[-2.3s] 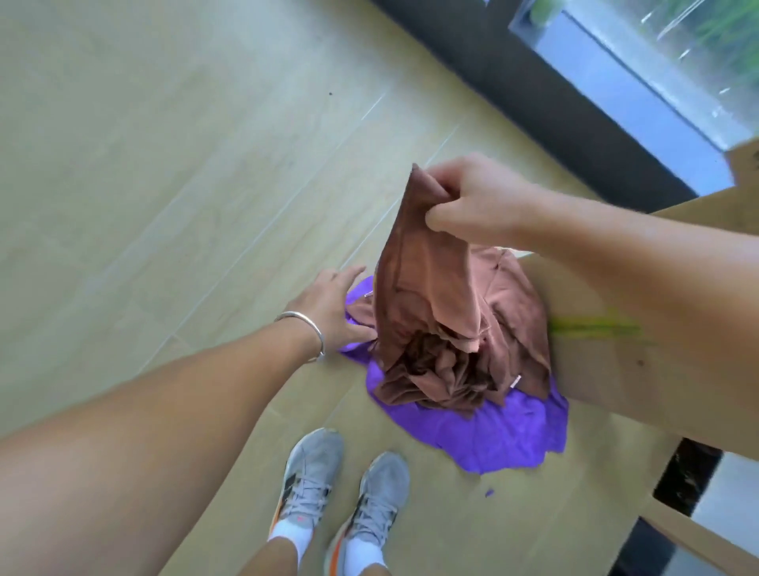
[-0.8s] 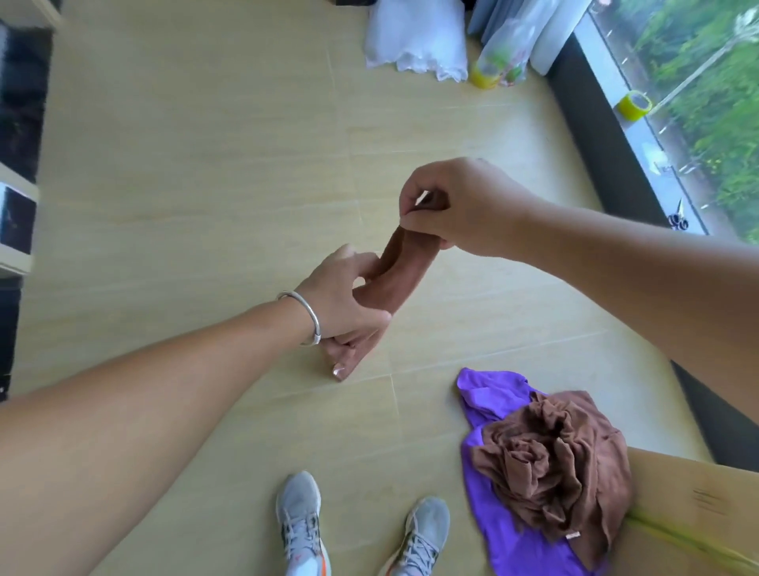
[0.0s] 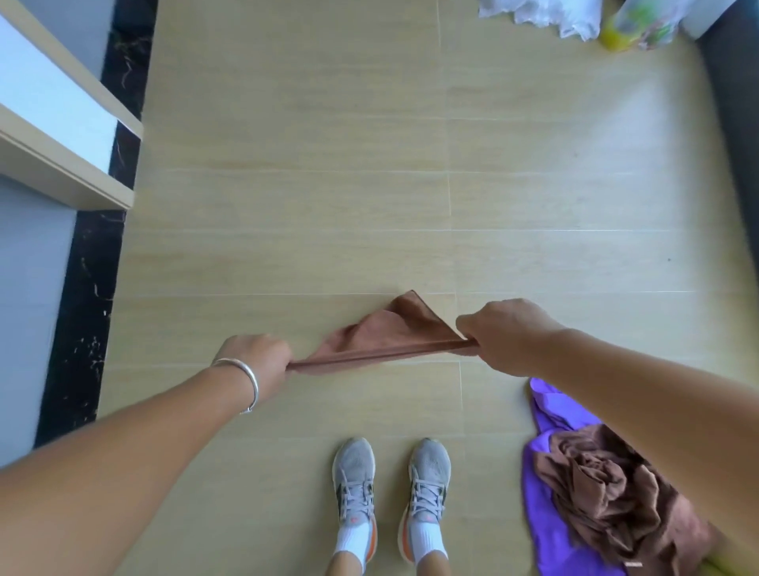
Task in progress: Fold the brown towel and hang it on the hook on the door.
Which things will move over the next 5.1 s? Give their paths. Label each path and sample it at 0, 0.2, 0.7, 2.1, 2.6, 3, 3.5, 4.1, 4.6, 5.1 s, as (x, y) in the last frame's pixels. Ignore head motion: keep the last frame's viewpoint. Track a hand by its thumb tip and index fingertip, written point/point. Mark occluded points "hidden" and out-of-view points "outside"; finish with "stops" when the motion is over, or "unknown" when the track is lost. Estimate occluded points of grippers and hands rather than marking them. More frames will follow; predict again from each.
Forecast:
brown towel: (385, 336) (385, 320) (367, 121) (385, 315) (385, 305) (380, 265) (380, 265) (388, 350) (439, 346) hidden
left hand: (291, 361)/(281, 368) (266, 307)/(275, 314) outside/(184, 13) (322, 299)/(324, 303) (366, 348)/(364, 321) (356, 304)/(353, 279) (339, 315)/(341, 296) (310, 371)/(322, 357) (232, 317)/(271, 319) unknown
right hand: (479, 335)/(472, 338) (502, 279)/(484, 281) outside/(572, 20) (451, 297)/(455, 302) (410, 331)/(405, 310) (410, 290)/(408, 268) (420, 310)/(416, 293) (452, 370)/(448, 354) (637, 338)/(589, 312) unknown

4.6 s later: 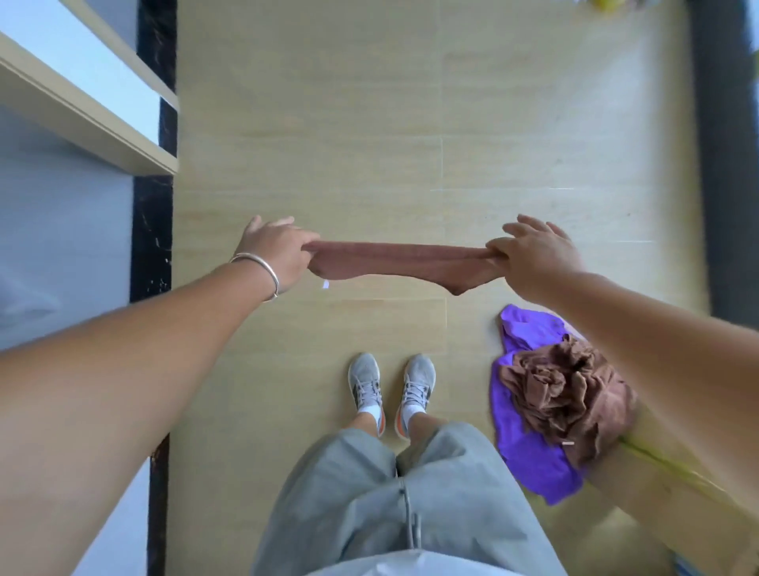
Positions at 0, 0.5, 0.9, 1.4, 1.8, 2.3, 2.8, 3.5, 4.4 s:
brown towel: (403, 262) (435, 41) hidden hidden hidden hidden hidden hidden hidden
left hand: (299, 246)/(316, 250) outside unknown
right hand: (504, 257)/(486, 245) outside unknown

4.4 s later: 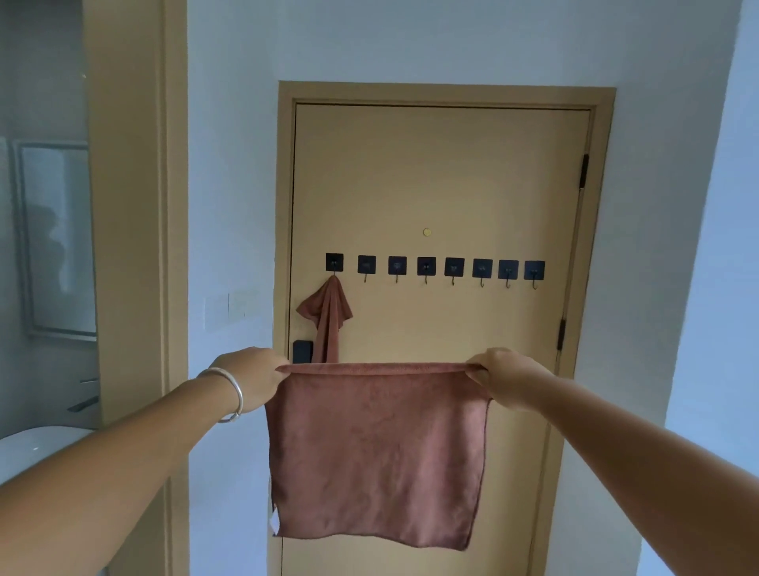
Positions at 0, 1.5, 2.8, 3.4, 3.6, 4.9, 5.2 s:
brown towel: (377, 451) (348, 309) (361, 322) (360, 327) (360, 327) hidden hidden
left hand: (284, 362)/(278, 385) (314, 277)/(324, 278) (346, 315)/(353, 312) (376, 290)/(386, 289) (387, 286)/(396, 285) outside unknown
right hand: (469, 366)/(471, 382) (402, 279)/(393, 281) (370, 311)/(368, 304) (401, 299)/(393, 295) (423, 298)/(416, 295) outside unknown

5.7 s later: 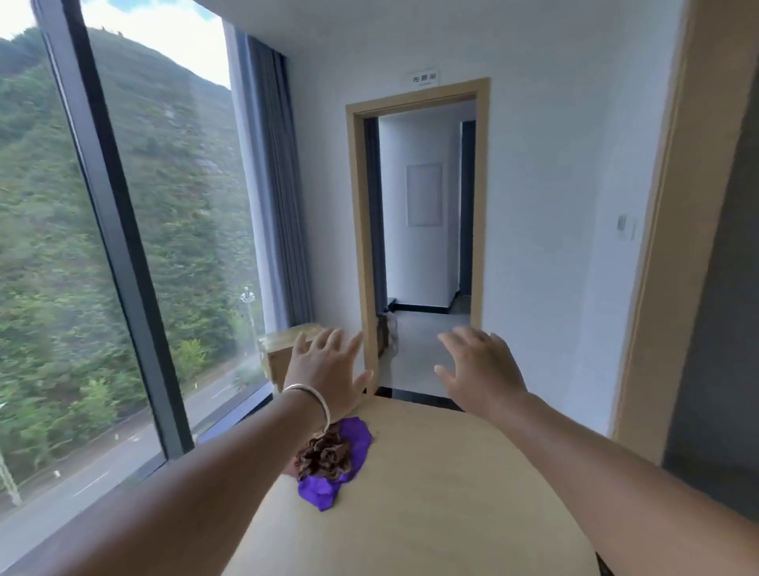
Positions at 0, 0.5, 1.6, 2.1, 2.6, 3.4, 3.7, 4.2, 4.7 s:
left hand: (373, 364)/(364, 323) (447, 294)/(440, 269) (522, 271)/(516, 256) (499, 253)/(495, 241) (476, 252)/(471, 242) (420, 253)/(411, 246) (387, 257)/(378, 249) (342, 283)/(330, 278) (332, 335)/(319, 335)
right hand: (438, 361)/(441, 333) (490, 291)/(494, 272) (553, 269)/(557, 256) (522, 251)/(526, 240) (497, 249)/(498, 239) (435, 245)/(431, 237) (403, 249)/(398, 241) (356, 273)/(348, 268) (340, 323)/(330, 321)

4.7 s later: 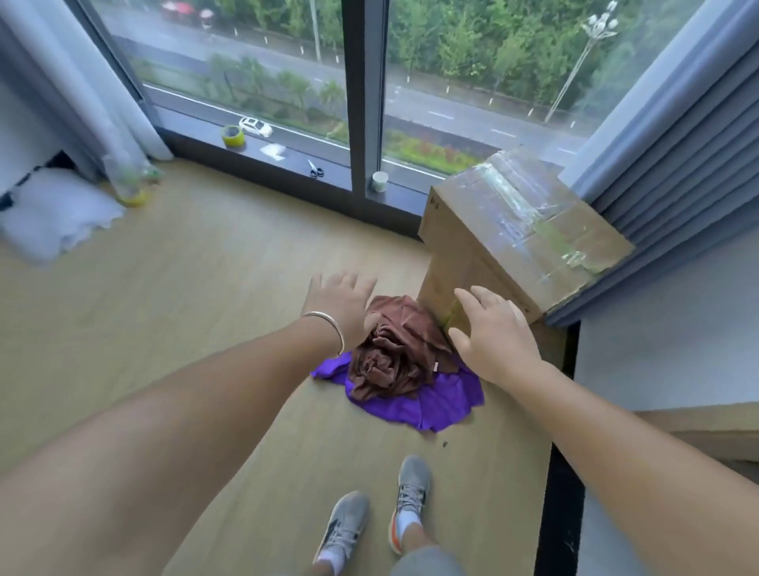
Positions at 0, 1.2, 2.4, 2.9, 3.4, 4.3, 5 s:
brown towel: (382, 362) (381, 372) (337, 350) (244, 361) (245, 433) (273, 444) (268, 454)
left hand: (379, 308)/(373, 269) (376, 381)/(368, 369) (306, 341)/(301, 352) (222, 367)/(226, 378) (271, 501)/(272, 501) (302, 500)/(280, 491) (286, 500)/(280, 481)
right hand: (452, 325)/(461, 286) (391, 385)/(393, 371) (326, 330)/(326, 325) (239, 347)/(242, 343) (299, 420)/(285, 410) (327, 460)/(316, 451) (292, 493)/(292, 470)

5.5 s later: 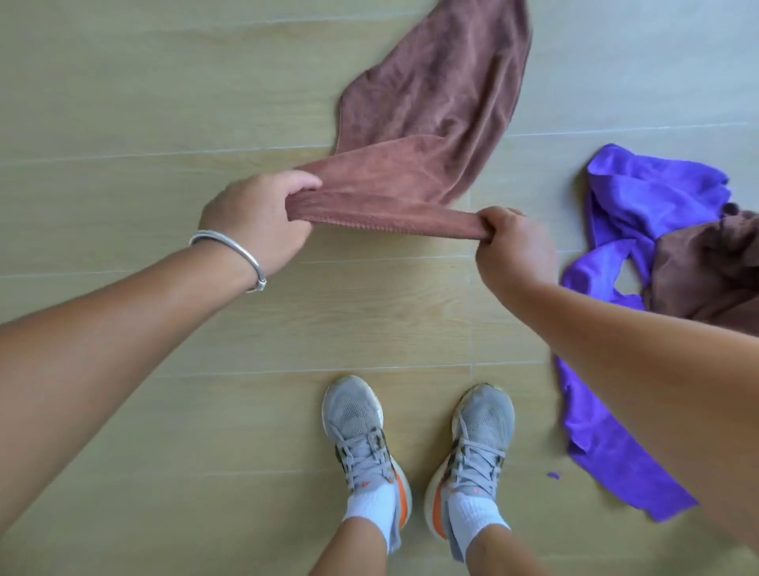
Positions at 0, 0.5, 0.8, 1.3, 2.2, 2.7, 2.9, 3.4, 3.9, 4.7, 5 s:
brown towel: (421, 137) (419, 221) (411, 263) outside (417, 122) (401, 222) (400, 209) (397, 203) (397, 204) (441, 216) hidden
left hand: (302, 214)/(320, 177) (267, 374)/(294, 316) (262, 385)/(291, 338) unknown
right hand: (492, 241)/(474, 224) (576, 382)/(539, 351) (559, 382)/(520, 353) unknown

